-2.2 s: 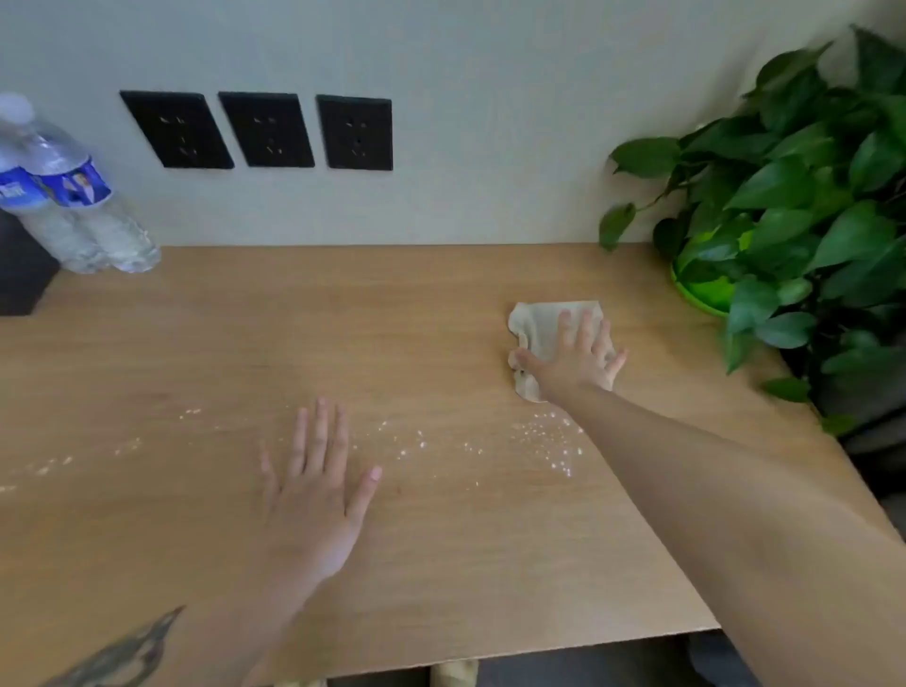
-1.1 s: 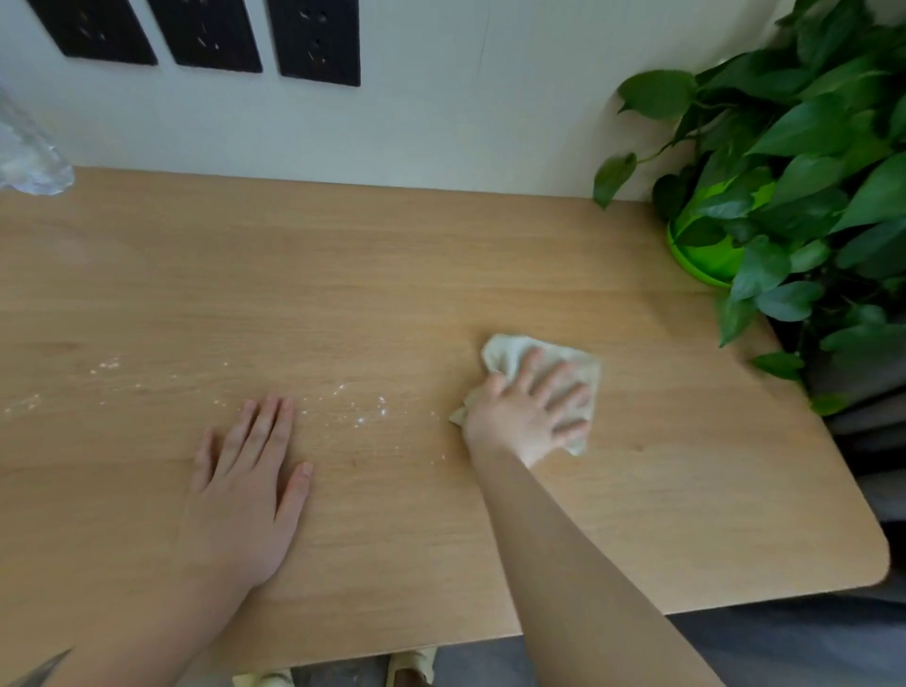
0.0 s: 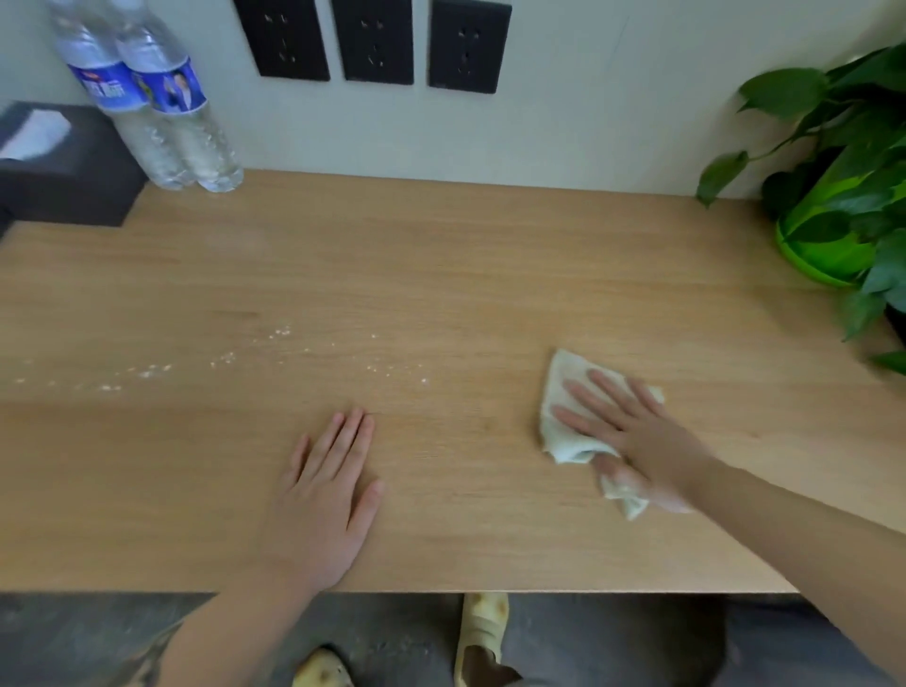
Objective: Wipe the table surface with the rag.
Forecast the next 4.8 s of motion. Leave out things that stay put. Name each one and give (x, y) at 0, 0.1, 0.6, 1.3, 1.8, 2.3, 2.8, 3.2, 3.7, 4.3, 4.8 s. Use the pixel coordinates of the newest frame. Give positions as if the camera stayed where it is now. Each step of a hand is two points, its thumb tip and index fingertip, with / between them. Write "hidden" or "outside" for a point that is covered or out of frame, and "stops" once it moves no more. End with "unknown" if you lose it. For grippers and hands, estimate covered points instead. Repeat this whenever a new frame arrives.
pale cream cleaning rag: (597, 421) (641, 409) (455, 468) (363, 432) (412, 326) (475, 383) (270, 373) (430, 395) (160, 469) (6, 425) (196, 378)
left hand: (377, 475)/(364, 412) (360, 491)/(354, 424) (289, 499)/(291, 430) (186, 503)/(206, 440) (195, 502)/(211, 444) (188, 500)/(206, 445) (170, 483)/(179, 420) (72, 526)/(78, 453) outside outside outside
right hand: (593, 452)/(563, 405) (622, 420)/(620, 373) (436, 502)/(433, 439) (330, 451)/(353, 396) (376, 312)/(420, 294) (453, 401)/(459, 360) (255, 402)/(252, 352) (389, 380)/(432, 359) (136, 502)/(156, 437) outside (157, 365)/(213, 340)

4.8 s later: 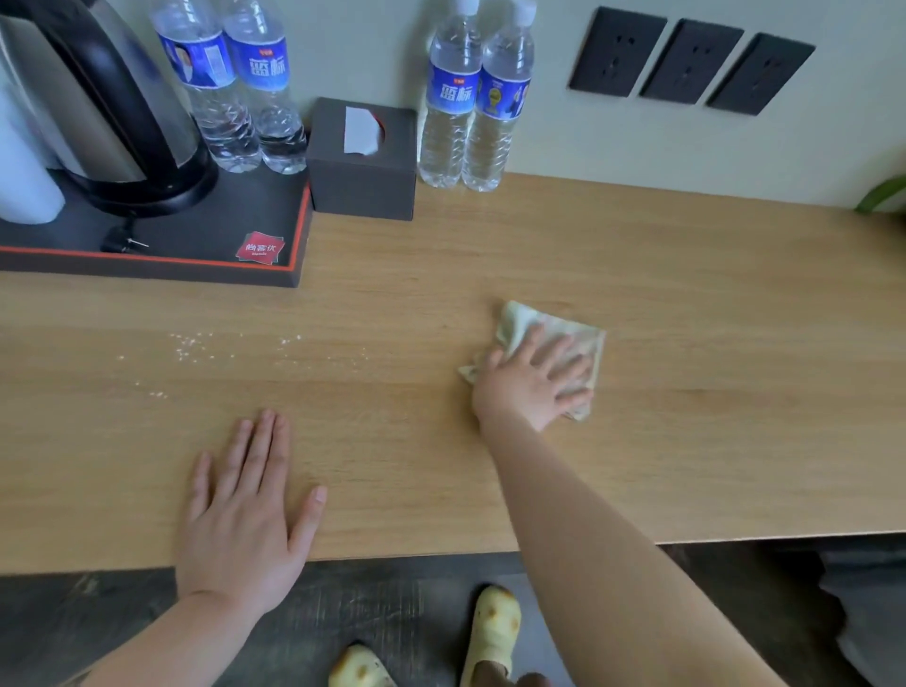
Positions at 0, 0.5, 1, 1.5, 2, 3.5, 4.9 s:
pale cream cleaning rag: (545, 360) (662, 408) (421, 454) (468, 352) (334, 394) (177, 409) (562, 490)
left hand: (317, 485)/(275, 427) (317, 482)/(272, 424) (312, 485)/(270, 427) outside outside outside (197, 438)/(207, 388)
right hand: (511, 348)/(550, 325) (645, 423)/(642, 379) (401, 495)/(396, 434) (410, 339)/(454, 321) (317, 418)/(312, 370) (165, 449)/(157, 396) (544, 526)/(534, 466)

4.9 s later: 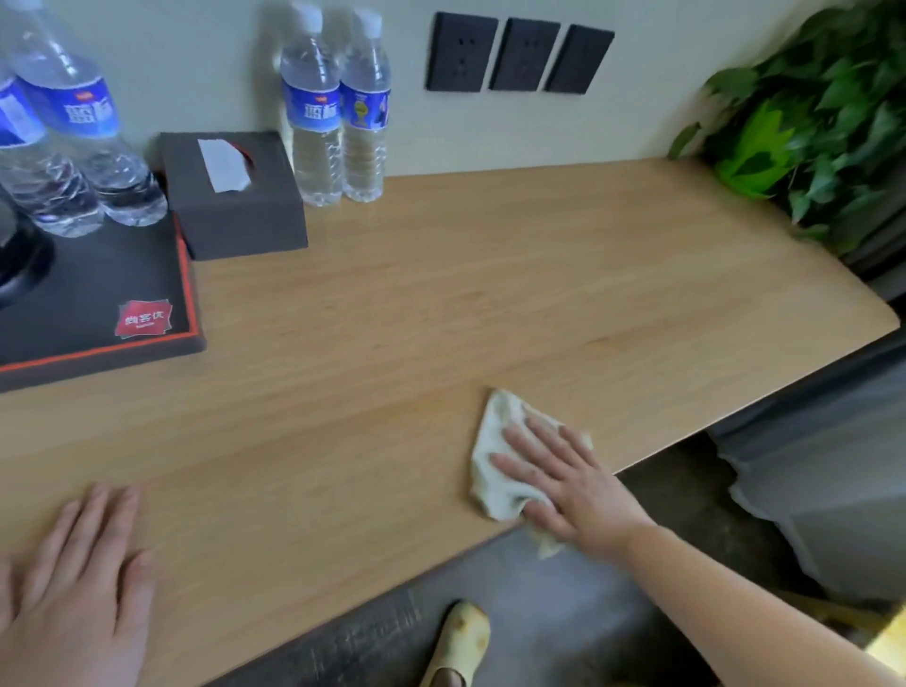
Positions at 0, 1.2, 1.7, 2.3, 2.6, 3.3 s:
pale cream cleaning rag: (528, 462) (364, 374) (411, 262) (551, 248) (437, 278) (451, 219)
left hand: (141, 555)/(130, 494) (334, 419)/(298, 398) (357, 423)/(309, 406) (395, 318)/(355, 283) (396, 316)/(355, 284) (390, 319)/(350, 292)
right hand: (522, 499)/(499, 450) (353, 408)/(331, 360) (375, 265)/(393, 237) (526, 242)/(537, 223) (419, 299)/(409, 265) (427, 232)/(426, 202)

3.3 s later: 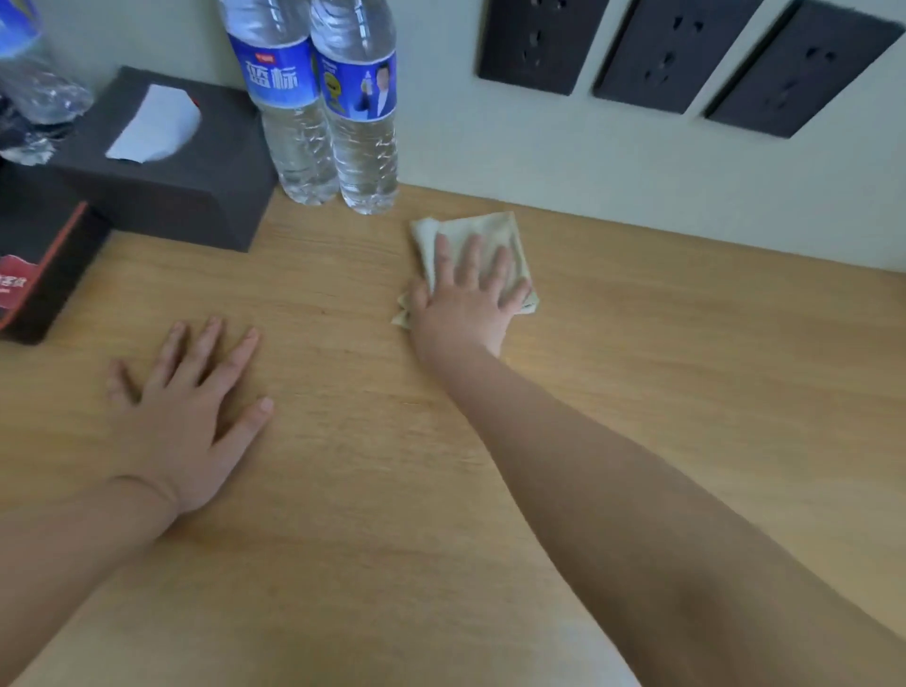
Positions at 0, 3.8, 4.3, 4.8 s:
pale cream cleaning rag: (470, 271) outside (857, 364) (878, 308)
left hand: (267, 394)/(255, 330) (734, 538)/(681, 460) (762, 531)/(699, 458) (754, 527)/(698, 453)
right hand: (421, 278)/(447, 235) outside (824, 386)/(825, 337) (828, 287)/(861, 273)

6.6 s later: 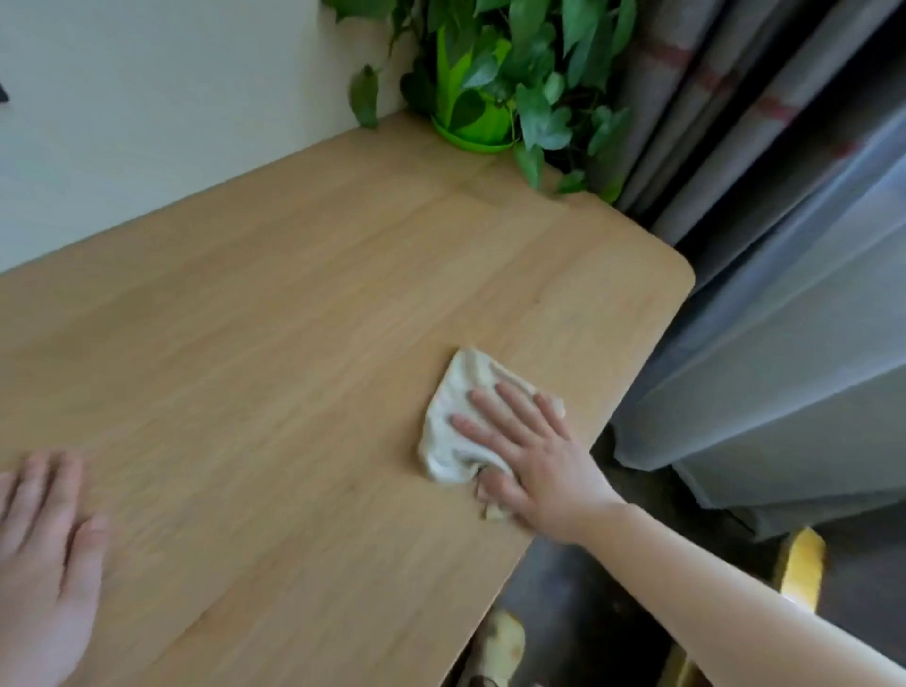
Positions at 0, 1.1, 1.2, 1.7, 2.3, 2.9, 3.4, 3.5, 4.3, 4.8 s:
pale cream cleaning rag: (484, 424) (572, 237) (572, 281) (420, 221) (383, 162) (411, 156) (410, 330) (422, 292) (269, 413) (305, 588)
left hand: (114, 506)/(92, 453) (392, 378)/(355, 347) (399, 368)/(367, 335) (356, 357)/(300, 334) (247, 402)/(207, 363) (247, 399)/(207, 364) (190, 464)/(78, 454) (150, 573)/(5, 575) outside outside
right hand: (485, 460)/(460, 408) (549, 252)/(557, 218) (568, 317)/(550, 277) (391, 247)/(396, 205) (339, 165)/(359, 145) (395, 167)/(392, 141) (445, 373)/(397, 348) (437, 332)/(399, 299) (225, 446)/(232, 383) (332, 645)/(268, 604)

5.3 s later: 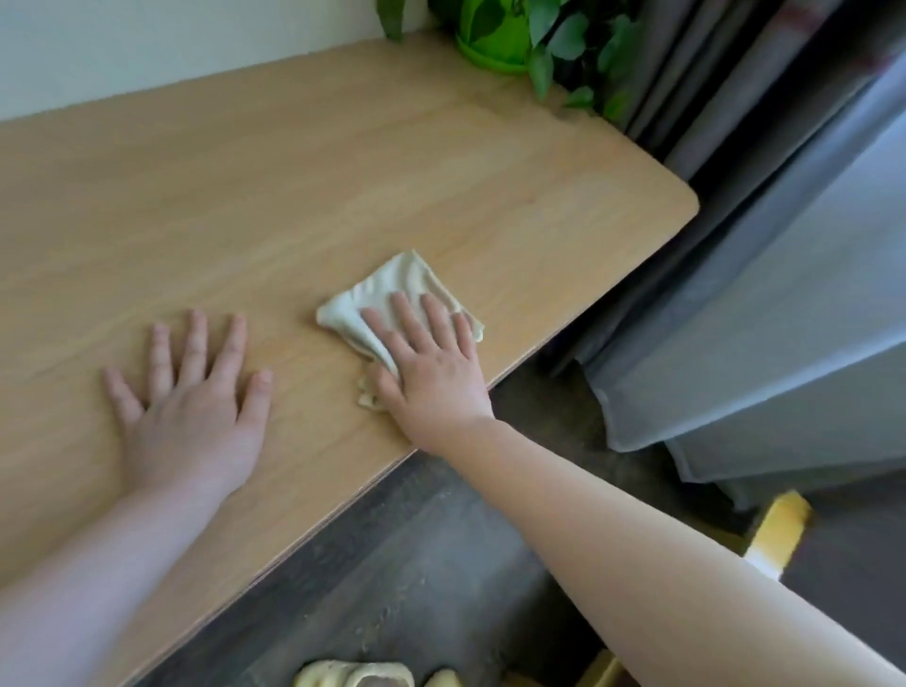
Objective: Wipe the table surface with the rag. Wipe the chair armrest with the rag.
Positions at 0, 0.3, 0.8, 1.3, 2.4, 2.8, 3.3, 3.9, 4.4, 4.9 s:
pale cream cleaning rag: (401, 320) (485, 293) (499, 334) (783, 684) (762, 610) (739, 608) (749, 607) (727, 646) outside (721, 630)
left hand: (263, 368)/(239, 318) (264, 368)/(245, 320) (408, 339)/(434, 317) (734, 504)/(771, 488) (781, 543)/(813, 541) (779, 538)/(812, 540) (790, 547)/(809, 536) (781, 563)/(799, 538) (773, 549)/(802, 537) (779, 537)/(800, 532)
right hand: (378, 358)/(376, 303) (485, 318)/(462, 282) (488, 378)/(487, 333) outside (771, 619)/(787, 631) (711, 608)/(735, 600) (706, 602)/(742, 589) (694, 627)/(738, 632) (703, 682)/outside (682, 626)/(716, 613)

